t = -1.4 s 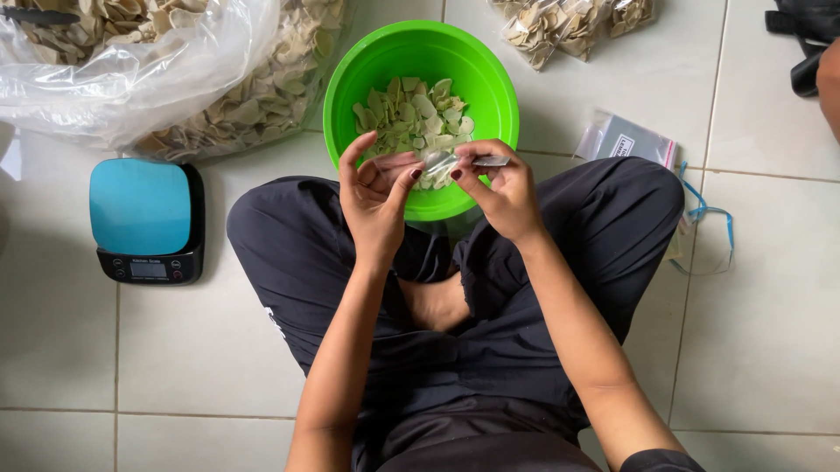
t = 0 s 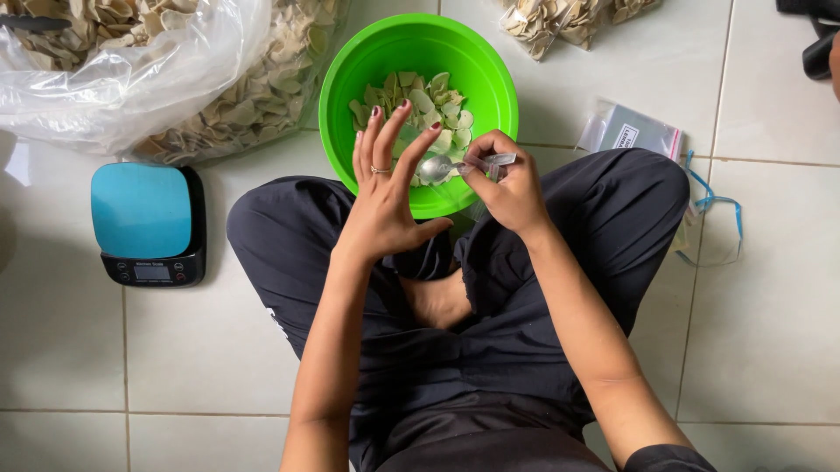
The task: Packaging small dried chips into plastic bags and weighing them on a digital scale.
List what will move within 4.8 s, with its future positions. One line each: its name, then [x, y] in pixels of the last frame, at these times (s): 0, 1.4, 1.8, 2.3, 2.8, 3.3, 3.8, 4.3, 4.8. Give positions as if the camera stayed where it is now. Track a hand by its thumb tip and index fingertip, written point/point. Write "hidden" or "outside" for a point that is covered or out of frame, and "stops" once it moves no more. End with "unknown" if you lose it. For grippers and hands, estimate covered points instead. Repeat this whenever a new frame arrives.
metal spoon: [470, 164] [463, 167] [476, 159] [476, 157] [493, 121] [457, 103] [427, 125] [423, 156] [424, 156]
small clear zip bag: [440, 164] [430, 148] [440, 154] [444, 175] [405, 153] [403, 165] [393, 168] [381, 160] [377, 158]
left hand: [448, 217]/[438, 126] [430, 170]/[421, 151] [457, 187]/[437, 135] [440, 198]/[450, 133] [410, 176]/[386, 126] [409, 169]/[375, 132] [408, 169]/[365, 130] [403, 160]/[359, 123] [406, 163]/[356, 120]
right hand: [461, 170]/[467, 163] [441, 160]/[444, 150] [458, 151]/[458, 145] [447, 161]/[454, 155] [516, 122]/[498, 131] [479, 109]/[465, 101] [457, 120]/[442, 118] [454, 144]/[439, 146] [466, 142]/[451, 147]

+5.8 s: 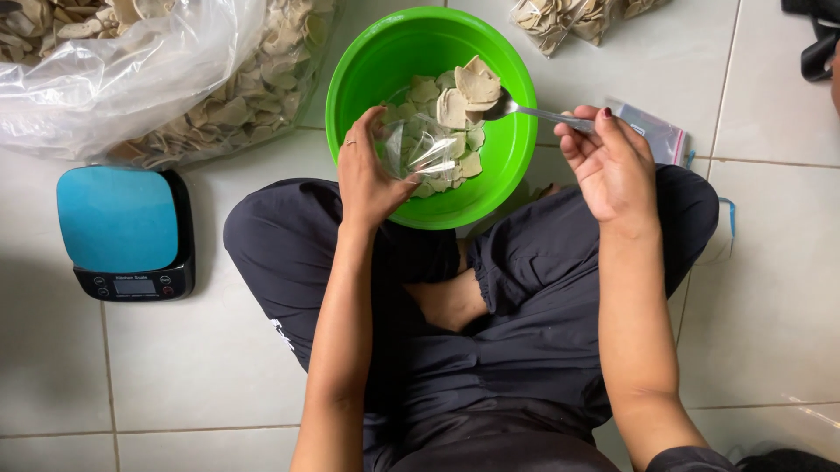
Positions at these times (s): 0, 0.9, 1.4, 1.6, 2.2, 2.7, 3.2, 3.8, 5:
metal spoon: [545, 115] [474, 155] [479, 157] [502, 126] [499, 120] [450, 167] [431, 178] [464, 154] [465, 132]
small clear zip bag: [415, 147] [427, 140] [409, 126] [390, 120] [366, 123] [369, 125] [372, 114] [357, 107] [403, 130]
left hand: [421, 173]/[381, 106] [442, 186]/[394, 108] [377, 144]/[376, 120] [358, 143]/[359, 113] [330, 142]/[337, 117] [329, 138]/[335, 126] [333, 140]/[336, 116] [321, 141]/[320, 109] [387, 163]/[372, 112]
right hand: [608, 109]/[585, 110] [505, 153]/[484, 154] [523, 150]/[500, 150] [574, 134]/[542, 129] [521, 134]/[509, 124] [482, 158]/[463, 157] [467, 163]/[449, 165] [515, 142]/[496, 145] [512, 149]/[497, 136]

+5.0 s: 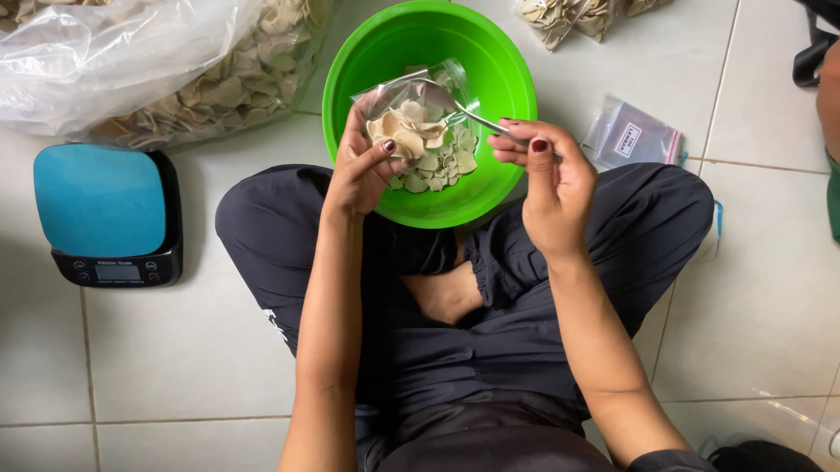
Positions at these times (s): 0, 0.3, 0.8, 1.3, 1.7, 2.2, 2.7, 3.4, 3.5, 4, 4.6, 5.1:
metal spoon: [483, 122] [485, 150] [528, 109] [476, 170] [422, 157] [470, 115] [424, 149] [434, 189] [434, 195] [438, 184] [507, 153] [528, 127]
small clear zip bag: [411, 115] [402, 121] [376, 108] [378, 109] [378, 107] [375, 102] [370, 99] [370, 101] [370, 100] [370, 98] [370, 98] [392, 119]
left hand: [393, 148]/[379, 94] [377, 140]/[374, 91] [341, 130]/[345, 88] [330, 128]/[344, 94] [326, 129]/[346, 93] [320, 128]/[341, 90] [314, 129]/[334, 87] [315, 130]/[333, 90] [315, 130]/[333, 89] [315, 129]/[334, 87] [322, 127]/[332, 87] [363, 140]/[366, 93]
right hand: [532, 142]/[515, 128] [530, 161]/[518, 156] [603, 142]/[584, 121] [504, 165]/[493, 166] [451, 156]/[437, 154] [502, 125]/[487, 116] [453, 153]/[434, 146] [453, 193]/[445, 186] [451, 196]/[444, 191] [479, 175]/[463, 178] [562, 152]/[540, 148] [598, 126]/[570, 122]

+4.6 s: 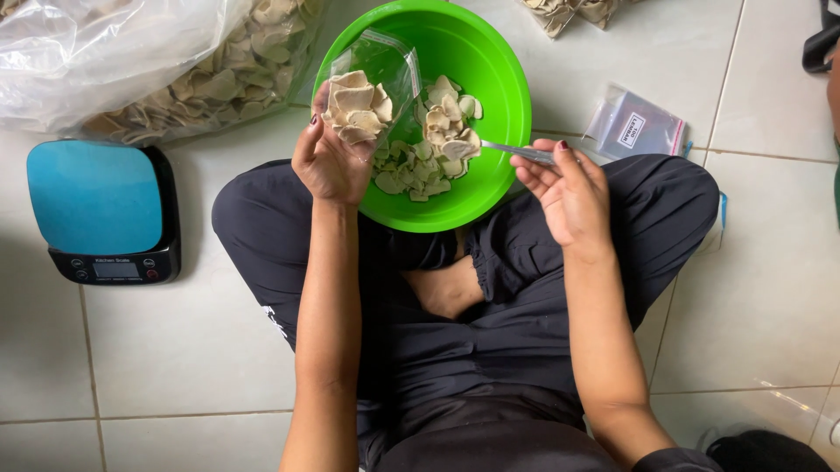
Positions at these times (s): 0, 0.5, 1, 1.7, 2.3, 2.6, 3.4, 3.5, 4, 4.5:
metal spoon: [505, 149] [527, 123] [497, 116] [471, 150] [462, 146] [491, 138] [447, 177] [449, 178] [472, 167] [549, 118]
small clear zip bag: [367, 93] [389, 115] [395, 107] [402, 124] [401, 124] [386, 117] [376, 106] [374, 107] [373, 105] [388, 109]
left hand: [318, 123]/[328, 82] [360, 136]/[363, 89] [362, 127]/[363, 83] [375, 140]/[384, 92] [379, 140]/[372, 89] [372, 135]/[358, 89] [360, 131]/[347, 89] [360, 132]/[347, 88] [356, 131]/[341, 88] [371, 135]/[357, 82]
right hand: [561, 148]/[539, 144] [598, 123]/[570, 118] [543, 148]/[531, 130] [505, 164]/[500, 160] [504, 166]/[498, 155] [554, 153]/[542, 142] [477, 170]/[467, 168] [479, 169]/[469, 169] [520, 153]/[504, 154] [632, 119]/[607, 117]

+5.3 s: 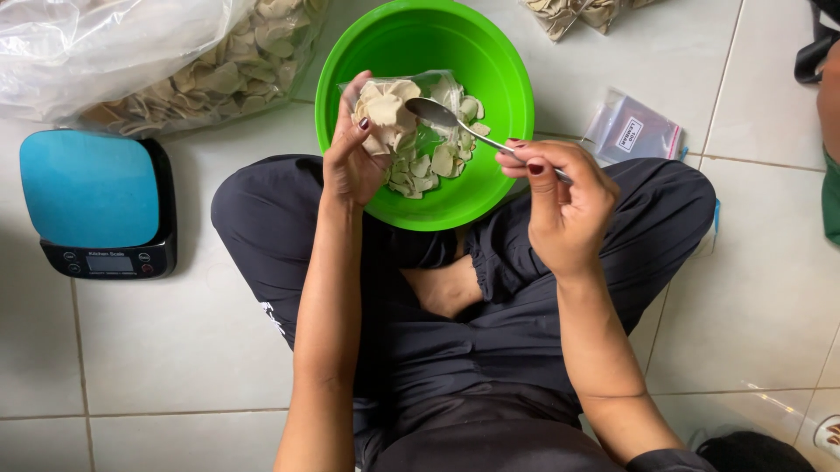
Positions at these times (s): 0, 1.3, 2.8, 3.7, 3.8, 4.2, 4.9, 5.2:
metal spoon: [486, 140] [475, 140] [588, 151] [438, 167] [423, 173] [430, 179] [557, 197] [569, 198]
small clear zip bag: [398, 111] [407, 118] [398, 109] [355, 151] [344, 162] [175, 197] [99, 178] [97, 175]
left hand: [370, 130]/[365, 74] [382, 123]/[376, 86] [374, 131]/[368, 87] [366, 156]/[349, 114] [340, 159]/[335, 136] [128, 200]/[149, 186] [55, 168]/[66, 162] [58, 159]/[70, 156]
right hand: [527, 159]/[520, 151] [513, 178]/[511, 167] [691, 182]/[670, 156] [385, 147]/[389, 146] [369, 160]/[376, 160] [374, 169]/[362, 155] [559, 128]/[547, 124] [613, 121]/[586, 122]

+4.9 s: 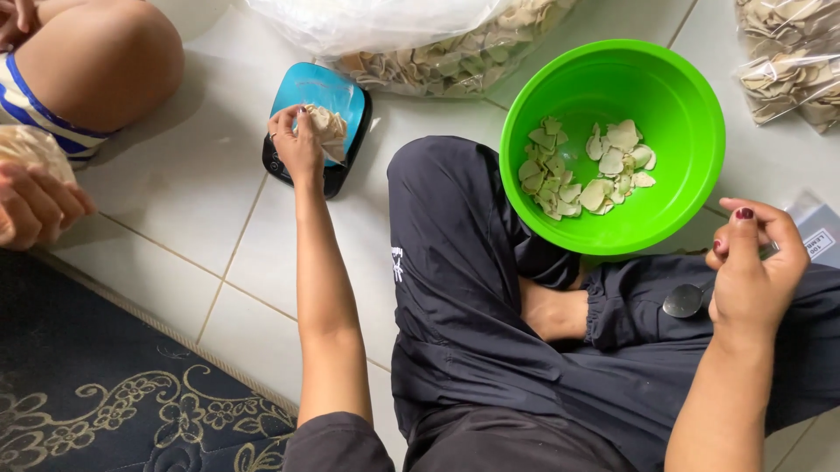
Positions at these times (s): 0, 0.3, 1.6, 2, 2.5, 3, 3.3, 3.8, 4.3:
metal spoon: [711, 282] [728, 286] [713, 295] [715, 295] [726, 302] [728, 276] [682, 242] [658, 214] [622, 213]
small clear zip bag: [323, 130] [318, 128] [313, 120] [313, 120] [326, 118] [409, 94] [589, 136] [599, 150] [589, 139]
left hand: [302, 113]/[308, 112] [302, 109]/[307, 110] [446, 121]/[427, 87] [399, 102]/[393, 81] [304, 113]/[304, 106] [381, 90]/[375, 87] [550, 120]/[552, 118] [561, 139]/[565, 131] [556, 167]/[557, 123]
right hand: [740, 216]/[728, 207] [814, 224]/[778, 217] [818, 254]/[773, 240] [823, 254]/[776, 242] [819, 264]/[777, 253] outside/[804, 249] [756, 240]/[704, 223] [670, 219]/[666, 214] [653, 219]/[640, 210]

